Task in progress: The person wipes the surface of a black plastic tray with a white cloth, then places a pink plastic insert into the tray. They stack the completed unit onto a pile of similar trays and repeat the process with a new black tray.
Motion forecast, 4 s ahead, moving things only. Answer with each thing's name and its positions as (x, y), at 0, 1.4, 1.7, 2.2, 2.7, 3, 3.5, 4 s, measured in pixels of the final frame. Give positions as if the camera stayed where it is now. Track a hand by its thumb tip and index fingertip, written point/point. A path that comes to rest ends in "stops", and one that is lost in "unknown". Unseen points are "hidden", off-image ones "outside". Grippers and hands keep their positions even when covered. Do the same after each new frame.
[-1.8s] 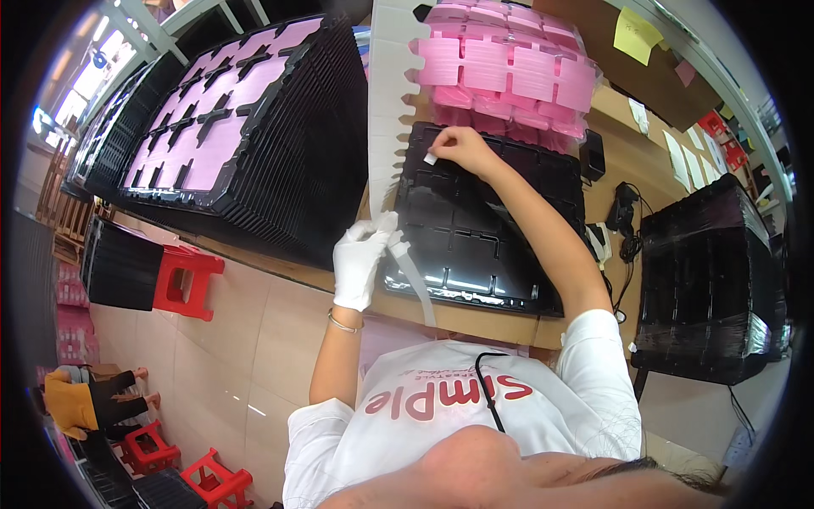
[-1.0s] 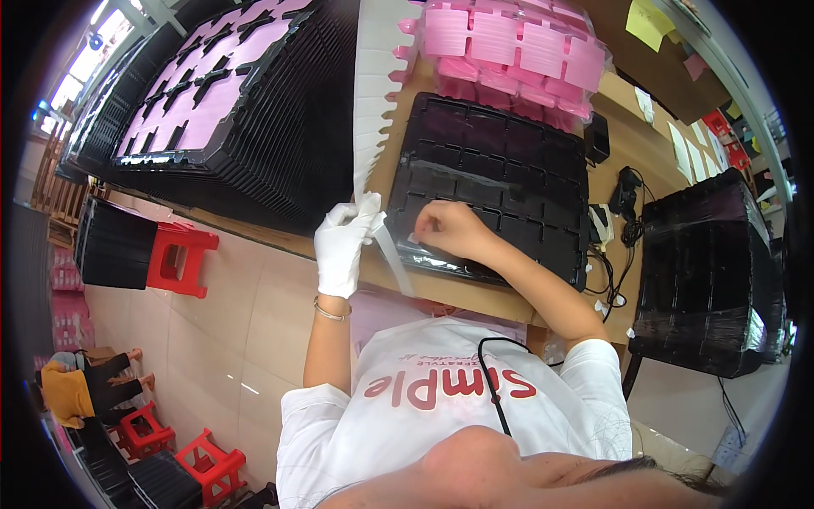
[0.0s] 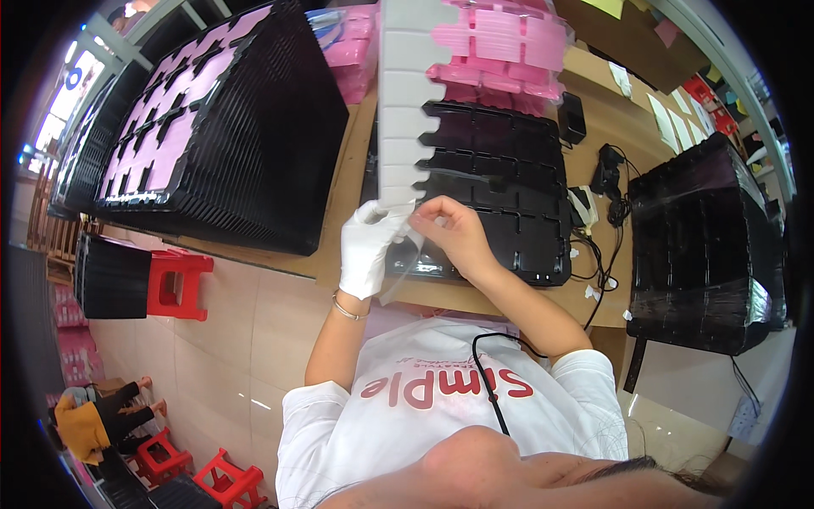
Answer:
long white strip of adhesive tabs: (402, 115) (411, 74) (486, 91) (477, 110) (475, 119) (457, 120) (201, 236) (208, 150)
pink foam insert sheet: (499, 32) (499, 32) (499, 32) (499, 32) (499, 32) (499, 32) (499, 32) (479, 27)
small white adhesive tab: hidden (540, 161) (535, 189) (522, 246) (538, 245) (538, 246) hidden hidden
left hand: (401, 203)/(400, 206) (432, 193)/(424, 202) (468, 208)/(456, 208) (464, 216)/(459, 213) (464, 221)/(460, 221) (445, 218)/(441, 217) (397, 327)/(399, 325) (392, 312)/(378, 303)
right hand: (414, 222)/(415, 218) (547, 154)/(543, 155) (487, 223)/(479, 221) (526, 250)/(532, 247) (542, 239)/(549, 239) (540, 250)/(546, 247) (586, 359)/(590, 352) (556, 54)/(564, 61)

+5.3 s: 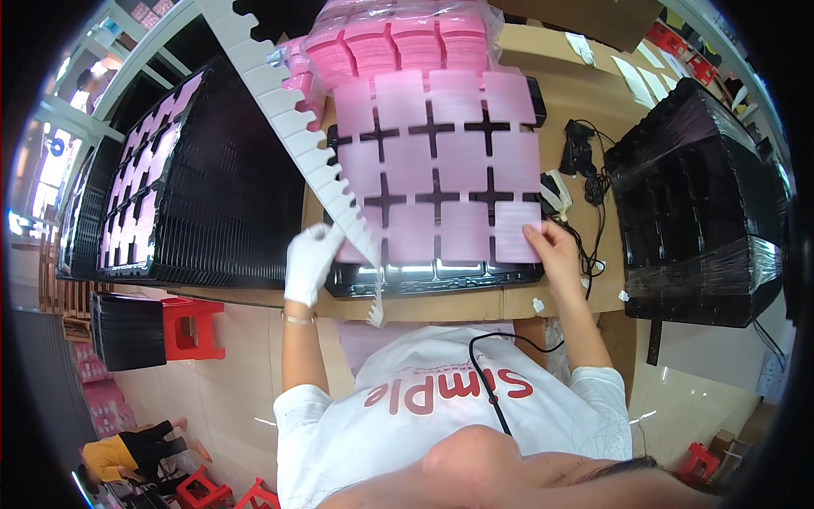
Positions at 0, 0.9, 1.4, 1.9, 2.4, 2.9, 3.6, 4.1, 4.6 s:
long white strip of adhesive tabs: (295, 134) (295, 134) (295, 134) (295, 134) (295, 134) (295, 134) (295, 134) (304, 214) (285, 209)
black plastic tray: (435, 216) (435, 216) (435, 216) (429, 206) (230, 169) (150, 166) (128, 209) stops
pink foam insert sheet: (435, 165) (431, 197) (432, 195) (430, 195) (225, 145) (148, 164) (126, 207) stops
left hand: (344, 224)/(337, 245) (330, 197)/(312, 186) (366, 196)/(359, 174) (328, 267)/(316, 257) (101, 218)/(103, 204) (96, 233)/(82, 238) (259, 245)/(240, 210) (323, 275)/(342, 277) (317, 276)/(324, 270)
right hand: (526, 229)/(527, 237) (542, 193)/(550, 177) (501, 173)/(503, 148) (521, 262)/(527, 224) (560, 267)/(561, 209) (533, 262)/(533, 213) (486, 254)/(479, 222) (371, 309)/(371, 297) (368, 298)/(367, 289)

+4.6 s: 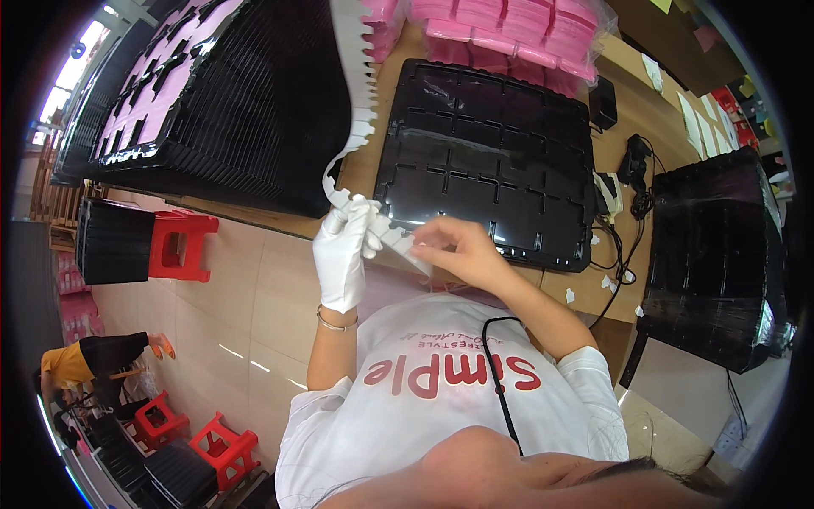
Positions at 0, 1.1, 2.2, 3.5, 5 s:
long white strip of adhesive tabs: (360, 121) (337, 91) (316, 116) (311, 123) (307, 71)
small white adhesive tab: hidden (431, 84) (405, 210) hidden (560, 118)
left hand: (364, 208)/(371, 204) (386, 196)/(391, 193) (355, 204)/(360, 199) (366, 204)/(369, 197) (406, 188)/(406, 185)
right hand: (416, 247)/(413, 236) (432, 82)/(439, 79) (408, 205)/(417, 201) (411, 214)/(417, 213) (561, 115)/(567, 116)

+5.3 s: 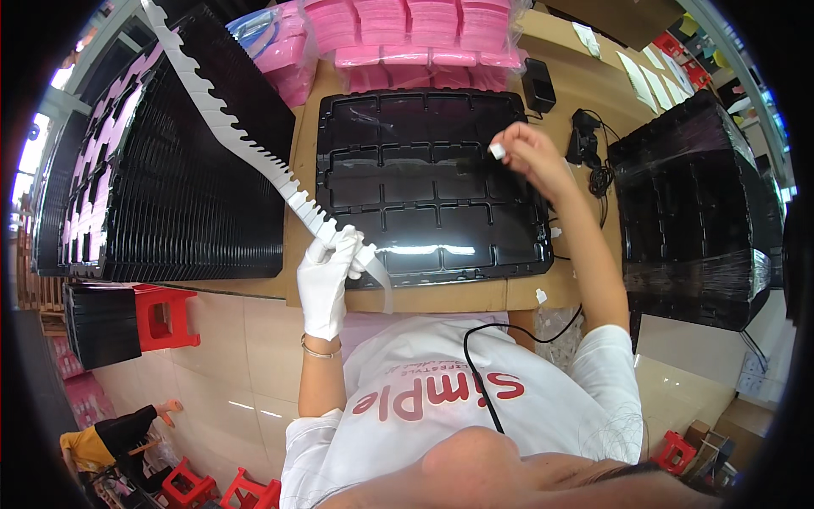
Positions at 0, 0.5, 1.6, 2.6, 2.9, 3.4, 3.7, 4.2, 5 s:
long white strip of adhesive tabs: (235, 140) (346, 150) (342, 134) (295, 128) stops
pink foam insert sheet: hidden hidden hidden outside outside (407, 32) (411, 74) (400, 73) (437, 125)
small white adhesive tab: (497, 150) hidden (555, 301) hidden hidden hidden hidden hidden hidden
left hand: (352, 236)/(350, 227) (403, 236)/(401, 234) (395, 242)/(391, 243) (311, 244)/(317, 261) (339, 148)/(355, 160) (266, 67)/(333, 60) (322, 116)/(322, 111) (319, 119)/(322, 113) (344, 193)/(338, 194)
right hand: (503, 143)/(503, 144) (431, 267)/(434, 261) (563, 302)/(567, 300) (431, 5)/outside outside (452, 81)/(458, 72) (536, 131)/(539, 126) (543, 216)/(541, 210) (539, 181)/(542, 167)

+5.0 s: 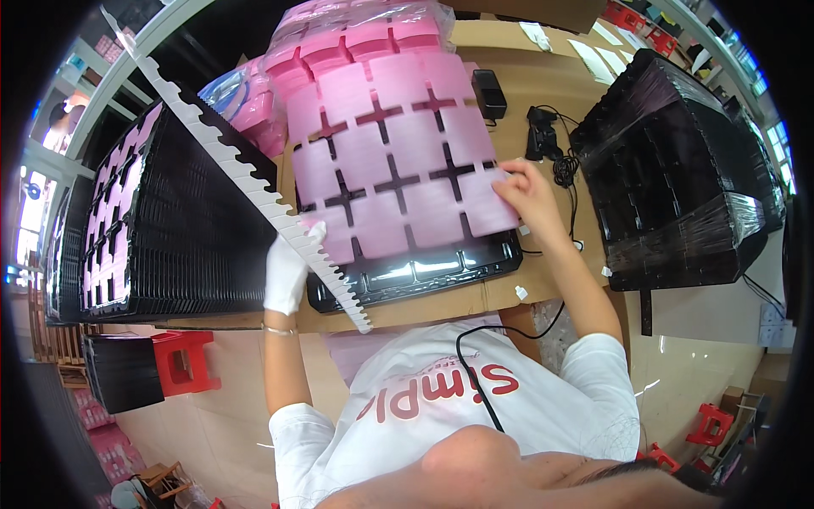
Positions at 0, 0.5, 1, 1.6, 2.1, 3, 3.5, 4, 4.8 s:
long white strip of adhesive tabs: (229, 159) (229, 159) (229, 159) (229, 159) (229, 159) (229, 159) (229, 159) (229, 159) (280, 204)
black plastic tray: (410, 235) (410, 235) (410, 235) (410, 235) (399, 207) (95, 205) (103, 232) stops
pink foam insert sheet: (392, 153) (401, 193) (398, 201) (401, 201) (398, 202) (88, 200) (102, 230) stops
left hand: (321, 227)/(318, 228) (325, 270)/(311, 252) (325, 265)/(307, 253) (335, 171)/(316, 154) (317, 285)/(312, 274) (48, 302)/(45, 293) (103, 249)/(100, 217) (133, 244)/(113, 224) (340, 272)/(340, 279)
right hand: (495, 183)/(498, 170) (492, 221)/(502, 202) (490, 227)/(499, 209) (449, 146)/(452, 123) (500, 253)/(498, 220) (507, 247)/(498, 202) (496, 254)/(492, 207) (479, 260)/(462, 219) (361, 297)/(365, 291)

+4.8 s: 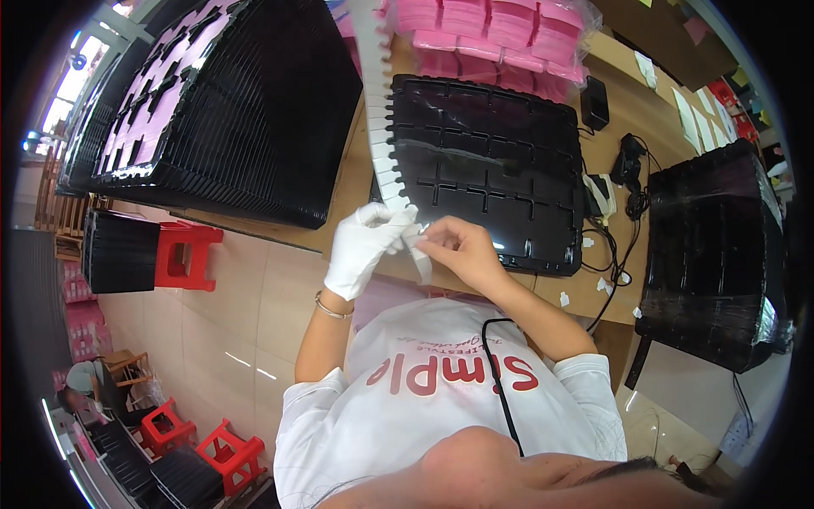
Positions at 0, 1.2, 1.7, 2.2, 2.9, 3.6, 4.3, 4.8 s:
long white strip of adhesive tabs: (379, 121) (356, 91) (344, 92) (307, 117) (328, 123) (343, 84) (321, 67) (398, 87)
small white adhesive tab: hidden (417, 100) hidden hidden (413, 215) (512, 139) (544, 138) (507, 231)
left hand: (411, 215)/(406, 222) (393, 190)/(394, 193) (385, 190)/(387, 197) (350, 208)/(353, 212) (360, 207)/(361, 210) (408, 182)/(409, 191) (412, 190)/(410, 194) (462, 201)/(462, 207)
right hand: (421, 247)/(424, 243) (422, 97)/(426, 94) (426, 169)/(420, 174) (404, 218)/(407, 213) (417, 215)/(414, 210) (518, 140)/(520, 138) (549, 137)/(551, 138) (477, 226)/(479, 219)

